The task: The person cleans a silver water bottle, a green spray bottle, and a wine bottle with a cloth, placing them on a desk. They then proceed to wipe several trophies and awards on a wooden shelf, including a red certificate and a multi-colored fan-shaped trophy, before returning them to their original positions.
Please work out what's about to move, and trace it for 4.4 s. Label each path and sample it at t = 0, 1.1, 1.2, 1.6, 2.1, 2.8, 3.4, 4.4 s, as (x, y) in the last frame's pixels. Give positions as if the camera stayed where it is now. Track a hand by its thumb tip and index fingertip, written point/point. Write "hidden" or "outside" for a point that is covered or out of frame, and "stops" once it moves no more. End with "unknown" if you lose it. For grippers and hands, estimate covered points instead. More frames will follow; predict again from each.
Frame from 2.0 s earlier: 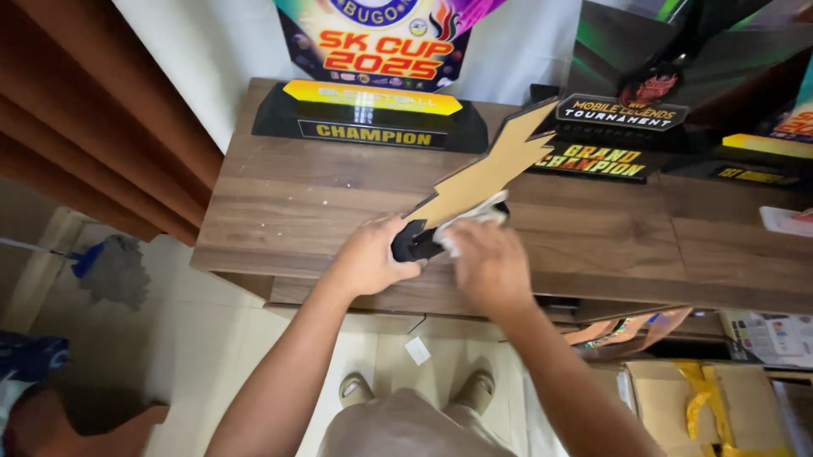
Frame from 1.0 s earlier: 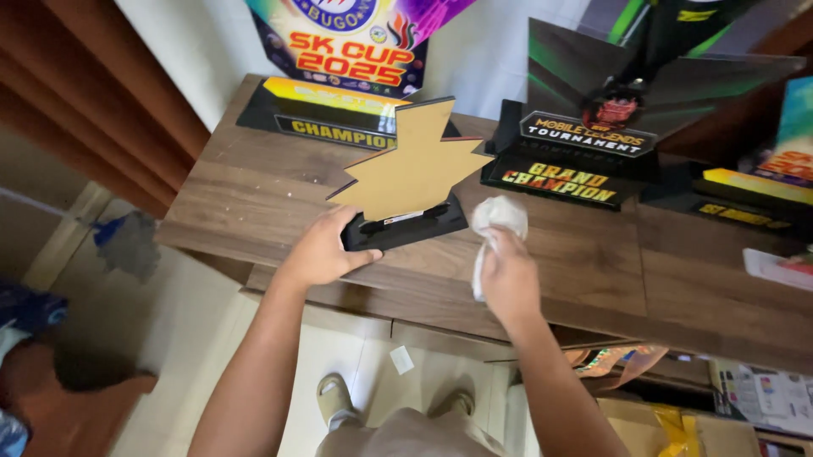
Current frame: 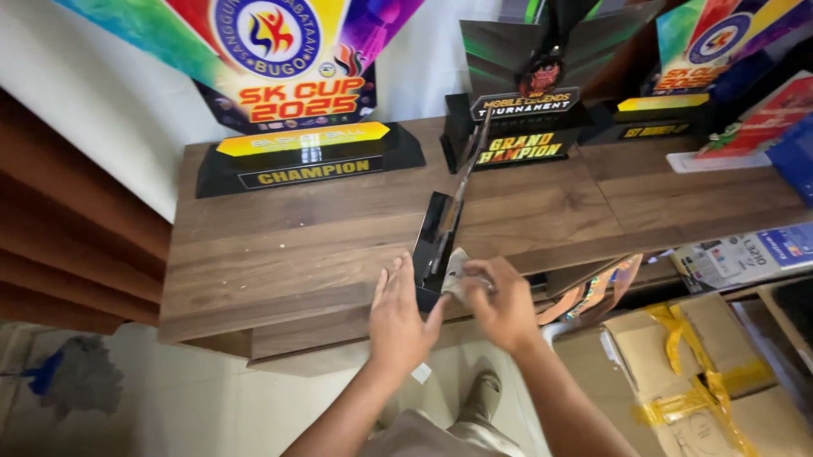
white cleaning cloth: (457, 272) (587, 199) (590, 199) (568, 211) (595, 233) (651, 213) (758, 184) (743, 176)
small multicolored fan-shaped trophy: (450, 218) (528, 168) (530, 167) (511, 179) (512, 188) (577, 166) (638, 136) (642, 135)
left hand: (444, 302)/(405, 255) (512, 214)/(477, 175) (506, 210)/(463, 165) (495, 222)/(474, 167) (480, 240)/(467, 192) (549, 222)/(524, 174) (627, 185)/(597, 147) (631, 182)/(605, 140)
right hand: (473, 279)/(475, 271) (569, 204)/(569, 196) (572, 201)/(570, 193) (549, 210)/(547, 204) (583, 243)/(583, 235) (628, 225)/(642, 205) (717, 185)/(763, 171) (715, 189)/(754, 173)

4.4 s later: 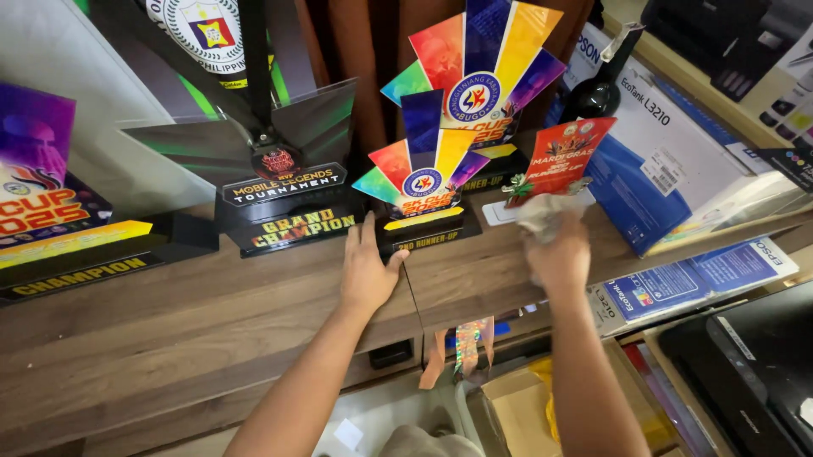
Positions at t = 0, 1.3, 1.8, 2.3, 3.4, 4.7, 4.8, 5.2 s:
white cleaning cloth: (546, 217) (388, 271) (389, 384) outside (224, 411) (355, 456) (312, 424) (226, 349)
orange Sinulog 2nd Place trophy: hidden hidden hidden (202, 400) (191, 397) (312, 415) (264, 387) (176, 312)
left hand: (406, 253)/(371, 212) (314, 404)/(299, 349) outside outside outside outside outside/(213, 433) (163, 388)/(147, 349)
right hand: (521, 234)/(558, 212) (387, 302)/(396, 280) (382, 411)/(386, 408) outside (211, 386)/(221, 378) (343, 438)/(352, 422) (300, 405)/(312, 388) (209, 327)/(221, 312)

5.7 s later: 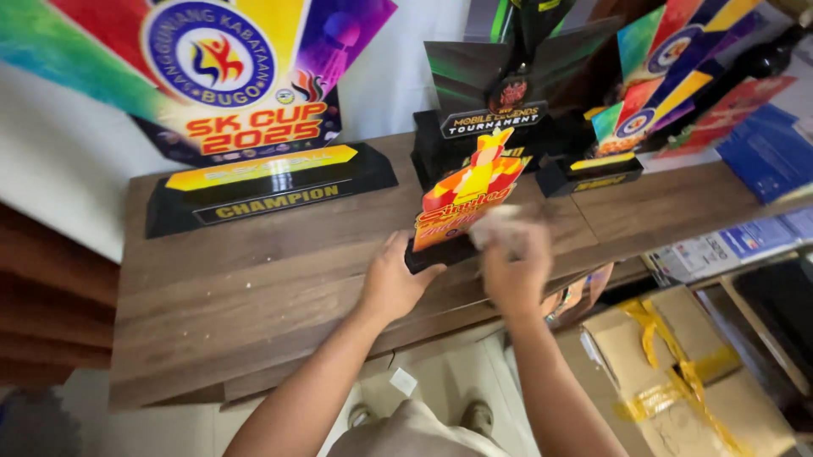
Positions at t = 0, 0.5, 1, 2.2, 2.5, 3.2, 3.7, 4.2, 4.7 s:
white cleaning cloth: (495, 228) (470, 249) (451, 254) (524, 232) (508, 241) (530, 224) (513, 249) (464, 261) (484, 241)
orange Sinulog 2nd Place trophy: (465, 203) (467, 210) (464, 198) (470, 196) (469, 204) (473, 206) (449, 200) (417, 233) (413, 219)
left hand: (441, 268)/(419, 239) (433, 271)/(421, 240) (434, 267)/(428, 237) (453, 277)/(429, 232) (447, 276)/(422, 239) (443, 285)/(424, 244) (423, 246)/(389, 219) (485, 297)/(438, 259) (433, 292)/(391, 262)
right hand: (502, 241)/(519, 229) (480, 268)/(478, 239) (464, 265)/(460, 247) (533, 251)/(528, 232) (504, 268)/(504, 248) (532, 255)/(531, 229) (488, 270)/(496, 222) (488, 304)/(477, 276) (497, 259)/(484, 238)

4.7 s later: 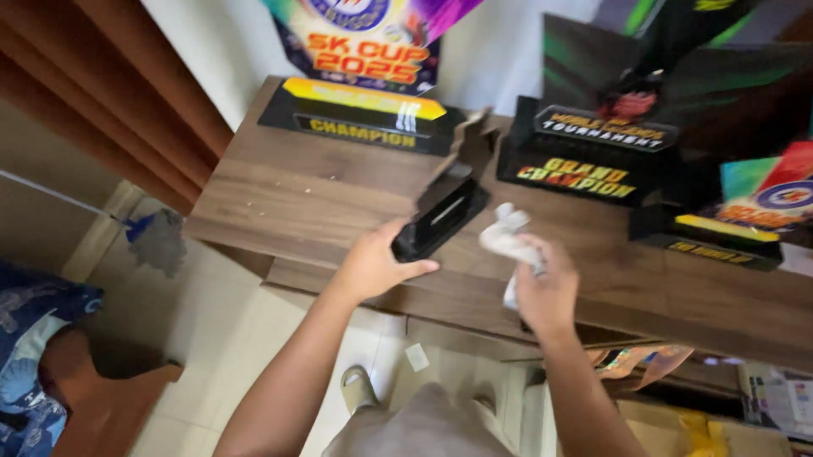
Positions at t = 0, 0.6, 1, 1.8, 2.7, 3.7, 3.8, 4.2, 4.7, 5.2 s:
white cleaning cloth: (511, 242) (413, 253) (423, 261) (540, 246) (471, 236) (449, 237) (443, 241) (491, 216) (512, 229) (456, 246)
orange Sinulog 2nd Place trophy: (448, 193) (463, 204) (464, 203) (448, 200) (441, 192) (451, 198) (450, 199) (445, 195) (435, 193) (434, 209)
left hand: (434, 267)/(411, 225) (395, 262)/(398, 240) (409, 265)/(401, 231) (426, 260)/(402, 230) (414, 261)/(392, 222) (416, 260)/(397, 220) (414, 260)/(395, 219) (417, 258)/(398, 215) (409, 262)/(395, 218) (412, 268)/(387, 232)
right hand: (517, 265)/(511, 239) (389, 282)/(383, 250) (406, 293)/(401, 261) (527, 260)/(527, 247) (473, 241)/(470, 228) (443, 259)/(440, 245) (426, 264)/(421, 248) (497, 213)/(505, 212) (499, 237)/(505, 227) (453, 273)/(444, 256)

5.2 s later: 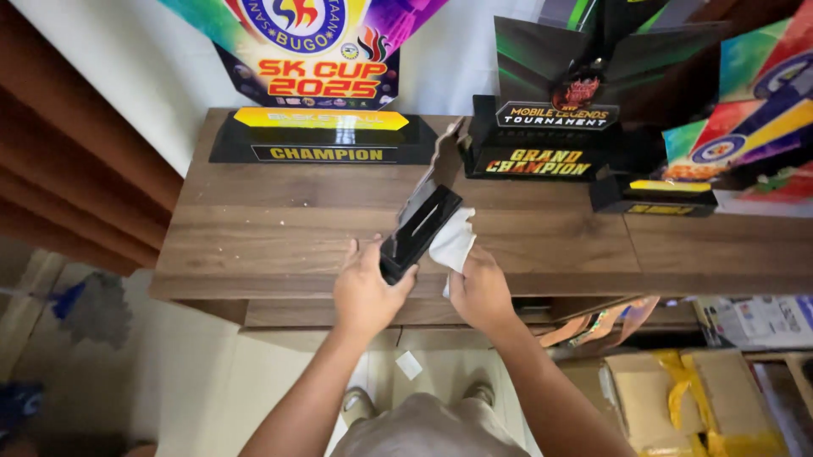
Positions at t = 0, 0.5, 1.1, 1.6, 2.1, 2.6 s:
white cleaning cloth: (453, 242) (449, 257) (516, 266) (606, 249) stops
orange Sinulog 2nd Place trophy: (427, 209) (418, 207) (465, 220) (536, 160) (552, 143) (554, 148)
left hand: (415, 270)/(384, 239) (411, 322)/(389, 266) (427, 268)/(409, 203) (500, 221)/(497, 184) (517, 206)/(499, 160) (517, 209)/(499, 166)
right hand: (455, 269)/(443, 254) (391, 296)/(427, 260) (488, 299)/(489, 260) (596, 247)/(597, 232) stops

